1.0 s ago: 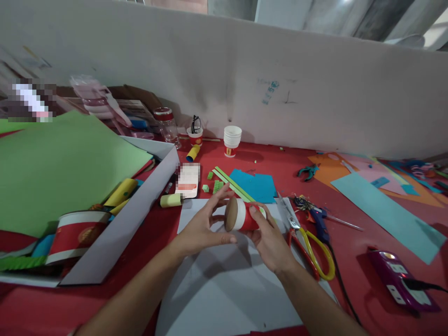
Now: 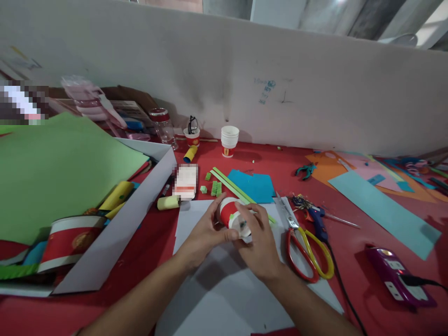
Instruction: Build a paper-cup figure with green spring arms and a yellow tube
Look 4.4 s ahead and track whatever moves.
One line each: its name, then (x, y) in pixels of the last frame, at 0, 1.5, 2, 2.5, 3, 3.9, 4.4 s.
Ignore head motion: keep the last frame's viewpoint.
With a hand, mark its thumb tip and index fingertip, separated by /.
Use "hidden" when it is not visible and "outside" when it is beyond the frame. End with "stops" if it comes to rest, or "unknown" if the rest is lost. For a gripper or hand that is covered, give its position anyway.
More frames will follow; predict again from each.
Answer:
left hand: (240, 231)/(226, 191) (240, 237)/(237, 208) (238, 247)/(233, 197) (239, 230)/(234, 197) (239, 232)/(235, 198) (236, 232)/(234, 207) (238, 228)/(231, 202)
right hand: (234, 230)/(236, 204) (252, 206)/(236, 211) (227, 233)/(238, 202) (243, 225)/(239, 208) (254, 226)/(239, 210) (232, 211)/(231, 215) (279, 183)/(274, 171)

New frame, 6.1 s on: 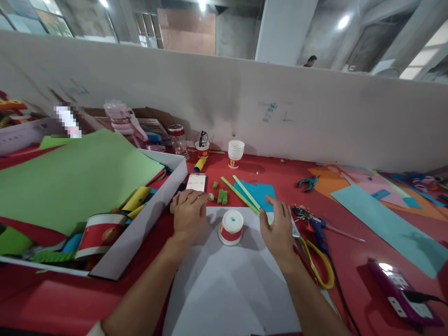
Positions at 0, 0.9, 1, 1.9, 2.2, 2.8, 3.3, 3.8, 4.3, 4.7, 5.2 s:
red and white paper cup: (231, 228) (231, 228) (231, 226) (242, 217) (236, 216) (240, 224) stops
blue hot glue gun: (315, 224) (315, 224) (315, 224) (315, 224) (315, 224) (315, 224) (316, 225) (311, 214) (281, 225) (278, 222) (273, 219)
small light green folded paper piece: (211, 197) (211, 197) (212, 193) hidden hidden hidden (217, 218) stops
left hand: (202, 200)/(209, 197) (205, 195)/(212, 193) (206, 197)/(212, 193) (245, 233)/(242, 205) (243, 226)/(234, 206) (247, 236)/(240, 211) (247, 240)/(241, 219) (245, 238)/(240, 217) (245, 239)/(241, 217) (245, 239)/(241, 220) (245, 238)/(239, 222)
right hand: (264, 208)/(263, 197) (227, 241)/(240, 202) (224, 242)/(235, 205) (238, 226)/(246, 208) (239, 224)/(246, 209) (258, 210)/(256, 216) (312, 233)/(322, 234) (299, 230)/(311, 221) (275, 237)/(279, 234) (273, 230)/(279, 235) (270, 231)/(274, 226)

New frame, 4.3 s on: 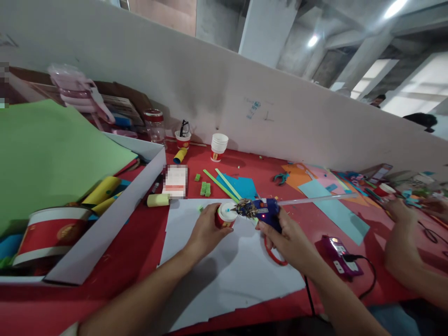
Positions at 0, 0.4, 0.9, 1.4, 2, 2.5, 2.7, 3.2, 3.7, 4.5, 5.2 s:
blue hot glue gun: (265, 210) (263, 208) (258, 206) (261, 206) (260, 204) (256, 207) (255, 203) (271, 198) (289, 200) (287, 207) (287, 207)
small light green folded paper piece: (202, 210) (202, 210) (202, 210) (202, 210) (202, 210) (202, 210) (202, 210) (202, 210) (202, 210) (219, 197) (229, 206)
left hand: (230, 227)/(226, 207) (229, 226)/(226, 209) (229, 226)/(224, 211) (229, 226)/(224, 211) (229, 226)/(224, 210) (230, 227)/(224, 210) (230, 227)/(224, 210) (229, 227)/(224, 210) (183, 185)/(184, 183) (219, 201)/(218, 192) (226, 208)/(229, 204)
right hand: (259, 221)/(261, 219) (258, 215)/(262, 220) (255, 216)/(257, 212) (257, 216)/(259, 212) (256, 215)/(258, 211) (256, 215)/(256, 211) (256, 214)/(257, 207) (266, 207)/(267, 209) (284, 199)/(286, 209) (250, 199)/(247, 198) (243, 208)/(238, 205)

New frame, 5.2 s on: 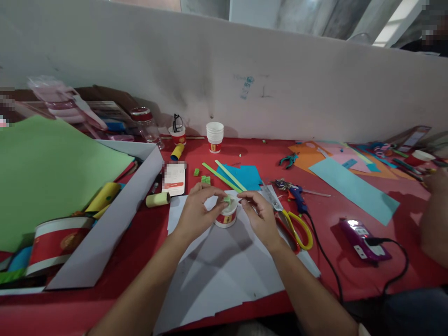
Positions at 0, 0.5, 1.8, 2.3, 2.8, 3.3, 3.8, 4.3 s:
red and white paper cup: (226, 214) (226, 213) (223, 208) (222, 204) (216, 200) (217, 201) (220, 201) (222, 203)
small light green folded paper piece: (227, 200) (226, 204) (224, 202) (223, 198) (217, 195) (217, 193) (220, 194) (224, 197)
left hand: (224, 202)/(227, 197) (216, 207)/(227, 201) (234, 217)/(227, 199) (231, 213)/(225, 195) (224, 210)/(217, 191) (222, 218)/(213, 181) (224, 214)/(221, 197) (227, 216)/(217, 181)
right hand: (242, 200)/(237, 197) (236, 207)/(226, 200) (233, 208)/(223, 206) (239, 209)/(235, 191) (241, 205)/(236, 194) (239, 209)/(233, 197) (234, 206)/(230, 199) (240, 203)/(234, 201)

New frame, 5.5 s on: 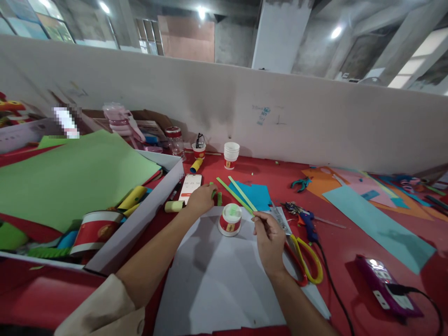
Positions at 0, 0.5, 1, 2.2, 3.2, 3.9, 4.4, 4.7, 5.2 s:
green paper spring: (214, 194) (206, 224) (196, 225) hidden (176, 242) (201, 200) (209, 200) (206, 201) (207, 228)
left hand: (208, 199)/(217, 192) (194, 229)/(214, 218) (195, 227)/(201, 225) unknown
right hand: (257, 218)/(252, 215) (257, 217)/(253, 214) (255, 231)/(247, 225) (195, 237)/(183, 238) (228, 163)/(222, 148) (230, 234)/(242, 207) (227, 224)/(238, 201) (224, 227)/(238, 200) (280, 214)/(276, 209)

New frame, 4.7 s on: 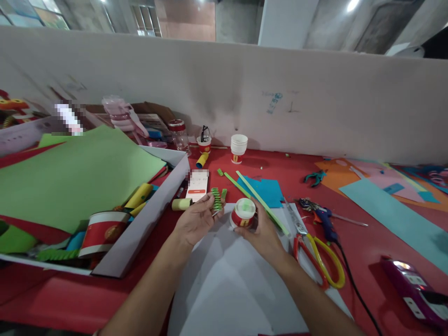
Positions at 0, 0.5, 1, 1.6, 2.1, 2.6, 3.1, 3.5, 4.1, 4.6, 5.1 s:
green paper spring: (216, 200) (218, 230) (223, 236) (221, 235) (222, 241) stops
small blue paper sheet: (270, 191) (270, 191) (270, 191) (270, 169) (265, 286) (251, 294) (250, 278) (223, 257) (251, 290) (251, 292) (255, 282)
red and yellow scissors: (311, 250) (311, 250) (311, 250) (311, 250) (311, 250) (308, 250) (328, 255) (328, 300) (289, 280) (285, 281) (286, 269)
left hand: (217, 197)/(213, 196) (225, 232)/(222, 226) (223, 239)/(228, 232) (225, 240)/(229, 233) (249, 284)/(255, 275) (247, 290)/(246, 292) (253, 288)/(247, 279) (226, 265)/(220, 262) (247, 292)/(250, 277) (237, 294)/(256, 290) (251, 279)/(249, 273)
right hand: (235, 227)/(249, 197) (299, 215)/(293, 209) (272, 178)/(271, 174) (273, 163)/(274, 159) (289, 277)/(273, 276) (313, 257)/(310, 240) (333, 271)/(323, 241) (329, 326)/(317, 275) (264, 283)/(274, 252) (260, 280)/(271, 251) (260, 275)/(272, 246)

